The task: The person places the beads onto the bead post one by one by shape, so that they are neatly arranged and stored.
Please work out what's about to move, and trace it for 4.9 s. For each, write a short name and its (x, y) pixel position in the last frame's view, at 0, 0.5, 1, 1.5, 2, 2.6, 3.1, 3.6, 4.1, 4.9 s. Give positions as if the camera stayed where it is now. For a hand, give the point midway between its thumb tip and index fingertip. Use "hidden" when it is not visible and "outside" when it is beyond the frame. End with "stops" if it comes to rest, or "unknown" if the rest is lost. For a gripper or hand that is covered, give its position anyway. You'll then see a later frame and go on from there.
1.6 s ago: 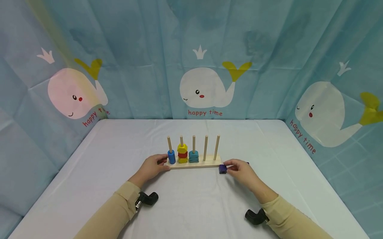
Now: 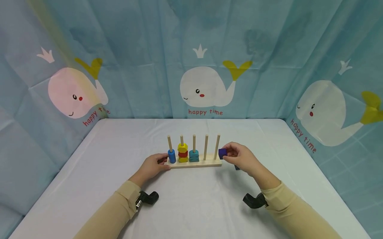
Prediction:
purple square bead: (223, 153) (206, 136) (196, 132) (202, 128) (206, 131) (207, 133) (206, 142) (206, 151) (205, 156) (205, 157)
right hand: (219, 155) (205, 137) (193, 131) (198, 128) (203, 130) (204, 133) (204, 140) (203, 151) (203, 156) (218, 152)

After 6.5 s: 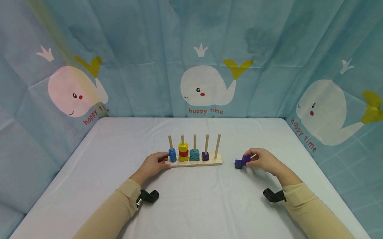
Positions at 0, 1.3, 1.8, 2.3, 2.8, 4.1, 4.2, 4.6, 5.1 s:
purple square bead: (247, 159) (209, 130) (207, 137) (206, 148) (206, 152) stops
right hand: (242, 162) (205, 131) (203, 137) (203, 147) (203, 152) (233, 164) (234, 164) (234, 167) (234, 163)

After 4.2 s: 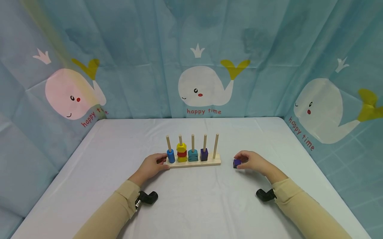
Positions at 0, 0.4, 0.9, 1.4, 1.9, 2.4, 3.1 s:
purple square bead: (237, 163) (237, 163) (237, 160) (235, 138) (217, 126) (209, 130) (205, 138)
right hand: (232, 164) (232, 167) (232, 163) (230, 139) (213, 128) (204, 131) (202, 138)

